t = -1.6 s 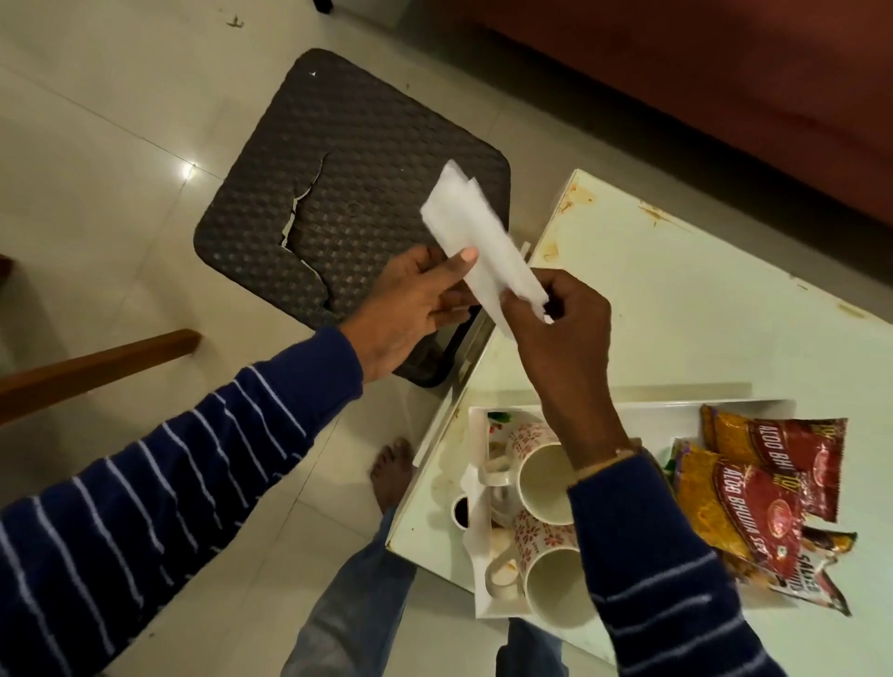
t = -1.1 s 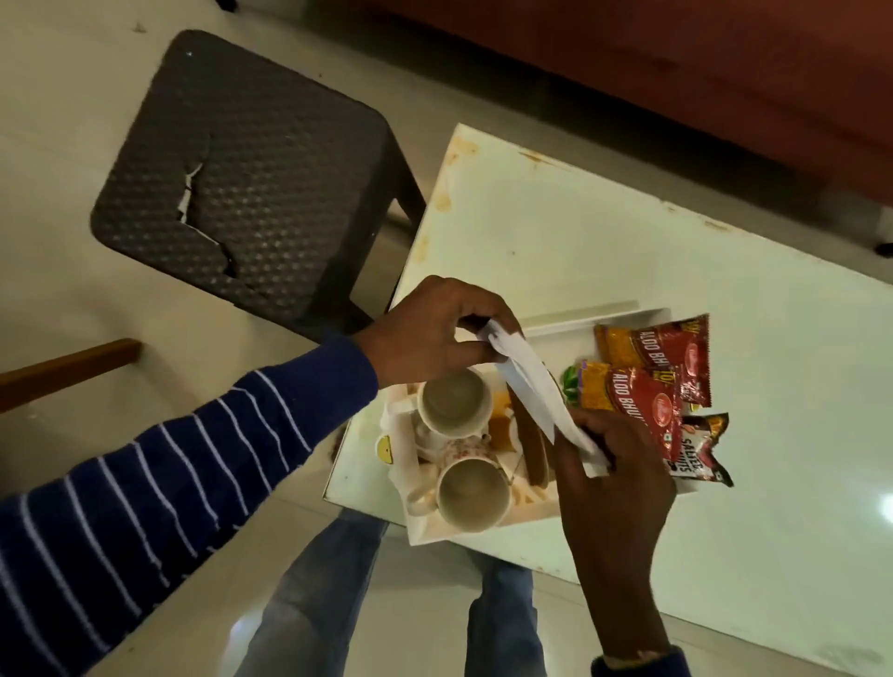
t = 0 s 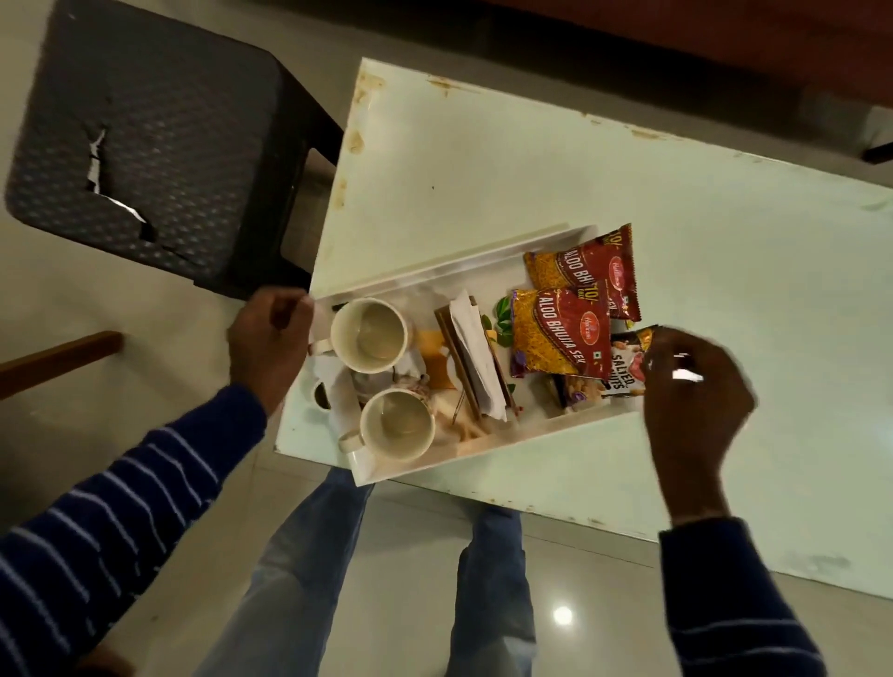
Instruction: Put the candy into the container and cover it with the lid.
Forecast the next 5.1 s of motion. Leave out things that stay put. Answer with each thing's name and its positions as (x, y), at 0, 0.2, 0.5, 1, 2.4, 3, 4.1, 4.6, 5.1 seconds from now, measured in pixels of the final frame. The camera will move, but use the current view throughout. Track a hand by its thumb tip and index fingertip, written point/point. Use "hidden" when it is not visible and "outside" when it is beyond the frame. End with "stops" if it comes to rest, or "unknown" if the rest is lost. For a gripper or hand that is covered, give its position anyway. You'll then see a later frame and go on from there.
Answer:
white folded tissue: (477, 356) (477, 356) (477, 356) (530, 357) (767, 363) (757, 362) (768, 360) stops
white tray with mugs and snacks: (472, 356) (472, 356) (472, 355) (553, 358) (765, 366) (753, 364) (748, 357) stops
left hand: (308, 308)/(303, 303) (297, 347)/(298, 354) (318, 362)/(332, 384) (347, 330)/(370, 349) (608, 283)/(596, 316) (602, 287)/(588, 321) (611, 273)/(599, 270) outside/(872, 252) outside
right hand: (675, 334)/(663, 328) (671, 311)/(657, 304) (629, 303)/(613, 312) (742, 325)/(727, 331) outside outside/(891, 396) outside outside outside

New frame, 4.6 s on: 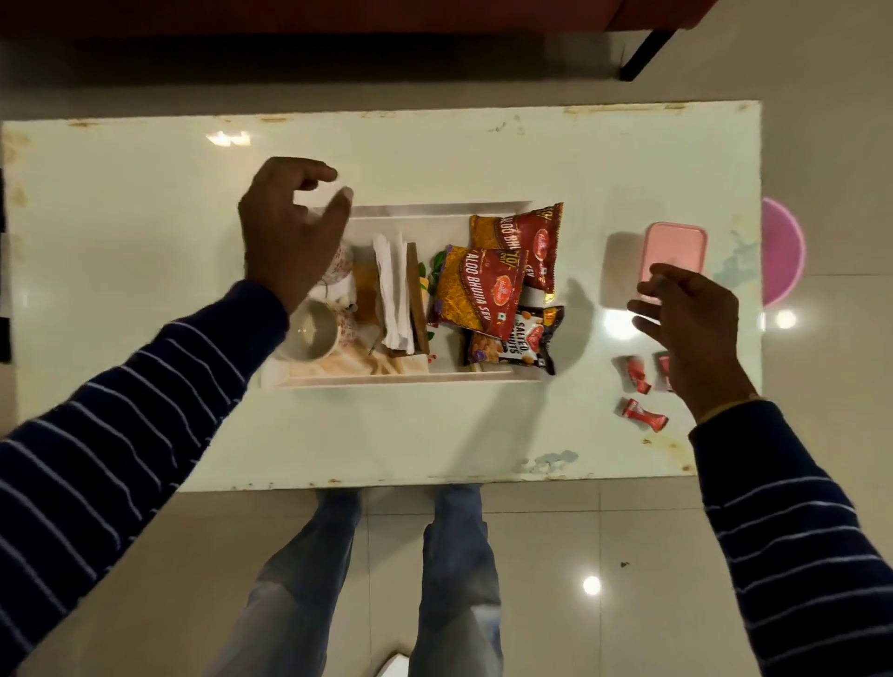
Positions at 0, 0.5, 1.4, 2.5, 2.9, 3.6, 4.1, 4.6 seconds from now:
clear plastic container: (668, 262) (653, 268) (618, 337) (579, 339) (580, 347) (588, 361) stops
pink container lid: (674, 258) (668, 266) (677, 339) (765, 343) stops
red wrapped candy: (666, 370) (666, 370) (666, 370) (666, 370) (667, 374) (603, 368) (599, 367) (598, 360)
red wrapped candy: (638, 374) (638, 374) (638, 374) (638, 374) (638, 374) (638, 374) (639, 381) (587, 378)
left hand: (362, 195)/(347, 176) (648, 349)/(628, 238) (654, 389)/(635, 294) (614, 402)/(587, 297) (614, 412)/(585, 308) (617, 432)/(598, 323) (612, 430)/(586, 324) (612, 426)/(587, 319)
right hand: (662, 282)/(657, 268) (658, 291)/(716, 263) (650, 363)/(687, 324) (680, 374)/(701, 371) (662, 384)/(683, 372) (699, 368)/(705, 356) (642, 383)/(642, 367) (685, 379)/(694, 360)

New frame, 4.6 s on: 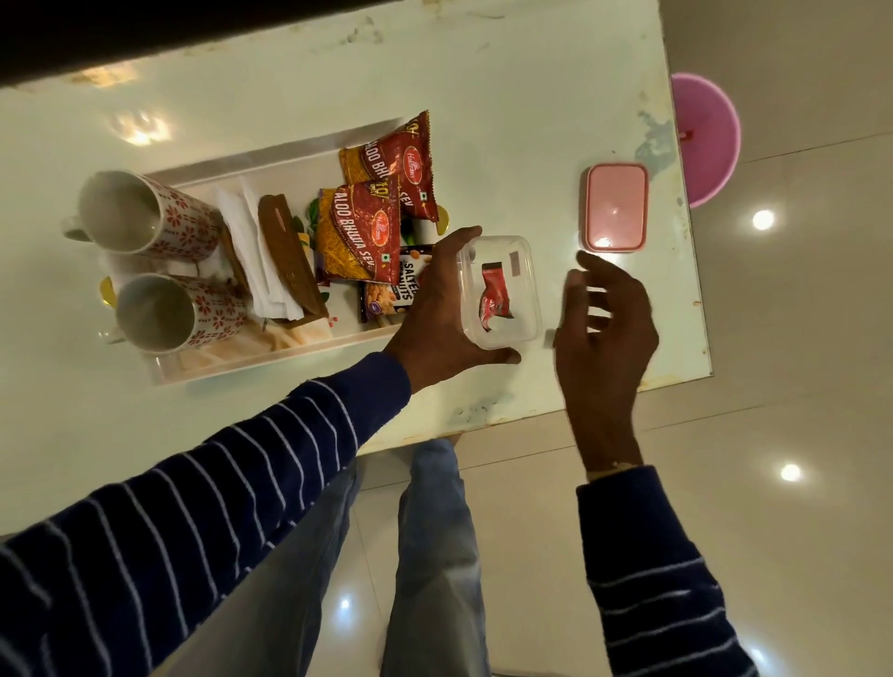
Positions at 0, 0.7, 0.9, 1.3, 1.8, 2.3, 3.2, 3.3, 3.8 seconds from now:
clear plastic container: (498, 292) (492, 292) (499, 293) (504, 297) (502, 293) (506, 301) (511, 298) (513, 303) (538, 255)
pink container lid: (615, 207) (615, 207) (615, 207) (613, 210) (608, 237) (535, 297) (531, 292) (534, 298) (541, 241)
red wrapped candy: hidden (606, 305) (498, 293) (501, 304) (495, 301) hidden hidden hidden hidden
left hand: (519, 355)/(475, 242) (515, 353)/(469, 242) (508, 343)/(478, 249) (526, 365)/(478, 251) (528, 350)/(480, 240) (535, 348)/(507, 230) (544, 357)/(522, 266) (544, 363)/(524, 272) (517, 348)/(503, 275)
right hand: (580, 286)/(590, 263) (607, 306)/(608, 286) (521, 294)/(534, 267) (593, 237)/(649, 231) (600, 257)/(607, 260) (514, 341)/(547, 285) (519, 342)/(535, 301) (523, 343)/(535, 309) (546, 285)/(535, 248)

